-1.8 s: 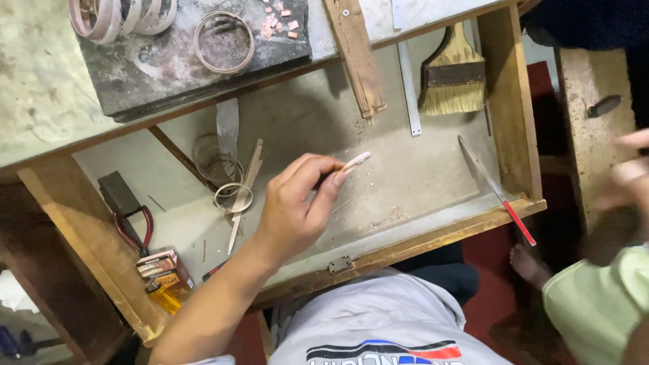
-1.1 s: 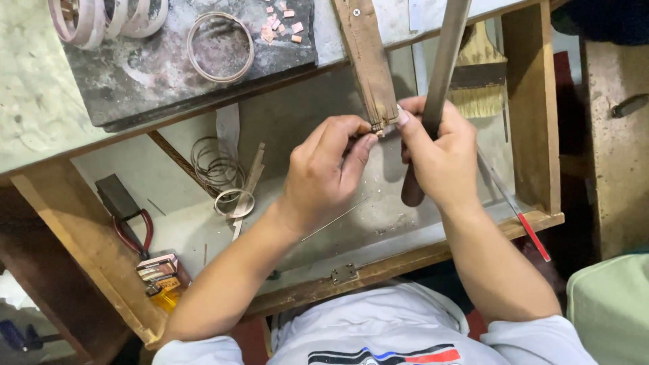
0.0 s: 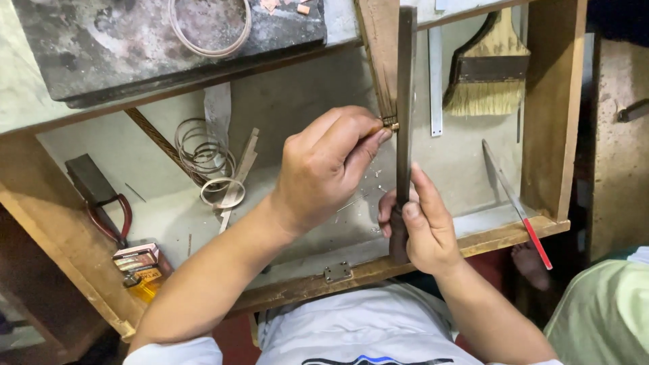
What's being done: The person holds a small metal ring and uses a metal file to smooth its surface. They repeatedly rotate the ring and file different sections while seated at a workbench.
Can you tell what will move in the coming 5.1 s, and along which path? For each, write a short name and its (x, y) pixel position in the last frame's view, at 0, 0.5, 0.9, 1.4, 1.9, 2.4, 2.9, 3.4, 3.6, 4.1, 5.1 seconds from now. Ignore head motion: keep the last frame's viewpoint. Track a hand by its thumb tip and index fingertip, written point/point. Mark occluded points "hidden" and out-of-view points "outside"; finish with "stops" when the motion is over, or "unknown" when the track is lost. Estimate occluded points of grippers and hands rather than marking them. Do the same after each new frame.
large metal file with dark handle: (404, 136) (406, 116) (406, 115) (406, 124) (406, 151) (406, 130) (404, 113) (404, 103) (405, 141) (404, 113) (403, 98)
right hand: (413, 207)/(413, 164) (410, 191)/(420, 147) (411, 180)/(419, 137) (407, 202)/(418, 162) (408, 217)/(418, 179) (408, 205)/(419, 166) (408, 189)/(418, 145) (405, 169)/(417, 121) (405, 211)/(416, 170) (406, 194)/(416, 153) (406, 170)/(417, 121)

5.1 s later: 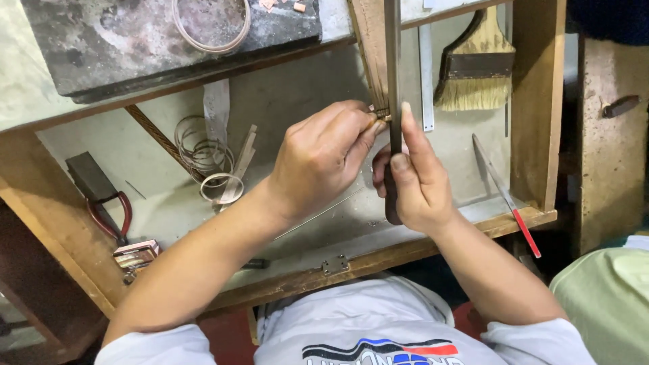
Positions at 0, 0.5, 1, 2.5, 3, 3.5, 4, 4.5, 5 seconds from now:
pale open metal ring band: (384, 119) (385, 119) (404, 183) (383, 119) (382, 118) (384, 118) (385, 118) (401, 185) (420, 191)
large metal file with dark handle: (394, 91) (397, 150) (538, 126) (394, 138) (395, 139) (393, 104) (391, 83) (539, 127) (536, 123)
left hand: (374, 123)/(367, 128) (377, 125)/(370, 128) (385, 179)/(392, 177) (377, 125)/(368, 124) (376, 123)/(367, 126) (378, 121)/(369, 125) (376, 123)/(369, 126) (385, 182)/(387, 175) (409, 187)/(409, 184)
right hand: (399, 161)/(408, 113) (402, 210)/(410, 172) (451, 191)/(454, 185) (401, 182)/(376, 193) (397, 185)/(376, 197) (402, 166)/(375, 183) (405, 131)/(381, 157) (460, 188)/(449, 192) (448, 204)/(433, 202)

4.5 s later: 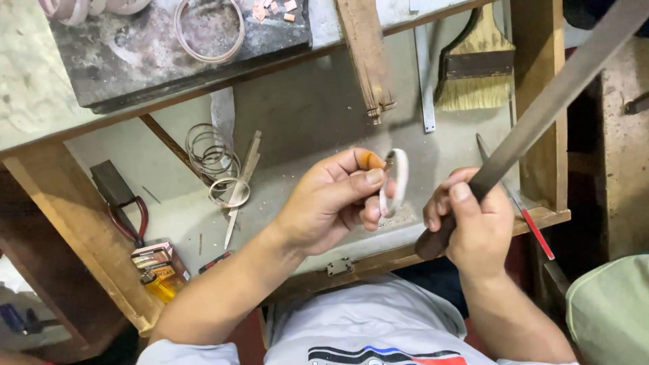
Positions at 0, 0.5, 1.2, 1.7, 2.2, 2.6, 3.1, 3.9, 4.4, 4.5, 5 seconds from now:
pale open metal ring band: (394, 182) (413, 188) (408, 175) (390, 204) (391, 182) (388, 139) (375, 118) (373, 118) (373, 118) (374, 116) (376, 184)
large metal file with dark handle: (533, 122) (527, 117) (492, 110) (526, 119) (538, 126) (465, 88) (389, 130) (386, 102) (392, 94) (486, 96) (451, 112)
left hand: (378, 179)/(381, 173) (400, 183)/(402, 180) (395, 175)/(401, 159) (400, 184)/(375, 178) (374, 170)/(372, 166) (361, 139)/(357, 133) (366, 125)/(360, 121) (365, 123)/(358, 125) (364, 125)/(358, 123) (365, 126)/(358, 125) (393, 171)/(398, 157)
right hand: (456, 185)/(447, 190) (442, 200)/(429, 199) (431, 198)/(415, 195) (447, 203)/(428, 195) (453, 206)/(430, 178) (412, 135)/(414, 148) (387, 181)/(381, 183) (380, 161)/(375, 160) (387, 150)/(380, 156) (443, 132)/(427, 142) (402, 177)/(388, 182)

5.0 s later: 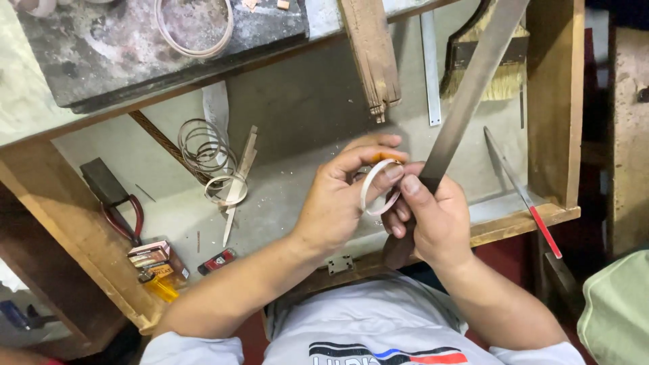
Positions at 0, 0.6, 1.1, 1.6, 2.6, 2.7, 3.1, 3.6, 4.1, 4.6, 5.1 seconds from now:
pale open metal ring band: (381, 187) (376, 121) (379, 119) (376, 119) (378, 118) (378, 117) (377, 118) (377, 117) (378, 117) (379, 119) (399, 173)
large metal file with dark handle: (462, 109) (452, 92) (397, 148) (395, 131) (394, 108) (393, 92) (394, 94) (393, 94) (395, 116) (396, 137) (557, 151)
left hand: (400, 173)/(405, 158) (369, 128)/(366, 124) (371, 123)/(366, 122) (366, 127)/(365, 121) (363, 124)/(366, 122) (363, 123)/(367, 120) (363, 125)/(368, 120) (362, 126)/(367, 120) (363, 127)/(369, 119) (363, 127)/(368, 121) (375, 167)/(378, 169)
right hand: (409, 179)/(394, 183) (425, 160)/(405, 147) (408, 193)/(383, 190) (403, 184)/(382, 193) (402, 161)/(379, 175) (399, 137)/(380, 158) (397, 139)/(378, 159) (397, 140)/(377, 156) (400, 171)/(379, 182) (400, 189)/(380, 195) (485, 188)/(474, 183)

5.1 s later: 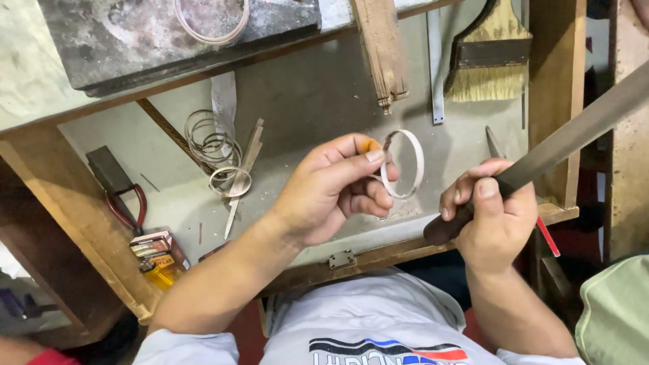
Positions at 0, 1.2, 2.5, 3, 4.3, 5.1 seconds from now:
pale open metal ring band: (403, 164) (424, 194) (419, 215) (420, 215) (403, 187) (428, 209)
large metal file with dark handle: (558, 145) (546, 114) (561, 207) (562, 198) (573, 112) (571, 124)
left hand: (379, 158)/(382, 161) (394, 195)/(393, 189) (404, 237)/(417, 227) (405, 234)/(419, 223) (386, 178)/(408, 179) (401, 199)/(415, 220)
right hand: (487, 181)/(476, 177) (444, 196)/(450, 174) (445, 223)/(441, 214) (443, 221)/(438, 212) (452, 180)/(438, 140) (443, 184)/(434, 167)

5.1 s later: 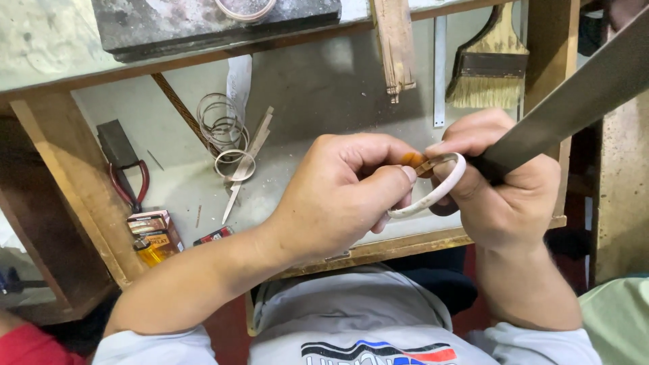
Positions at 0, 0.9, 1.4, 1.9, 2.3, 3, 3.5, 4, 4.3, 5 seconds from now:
pale open metal ring band: (430, 186) (399, 106) (390, 99) stops
large metal file with dark handle: (563, 109) (474, 72) (405, 103) (412, 102) (411, 104) (411, 115) (416, 75) (411, 87) (413, 72) (411, 74)
left hand: (406, 172)/(418, 193) (380, 105)/(375, 99) (385, 100)/(379, 101) (385, 100)/(377, 103) (388, 99)/(379, 102) (388, 103)/(380, 103) (385, 102)/(384, 102) stops
right hand: (445, 163)/(437, 150) (418, 103)/(427, 109) (397, 172)/(411, 128) (403, 174)/(419, 134) (400, 179)/(417, 140) (403, 180)/(419, 140) (412, 151)/(425, 109) (409, 157)/(421, 115) (411, 147)/(424, 104) (410, 149)/(423, 105)

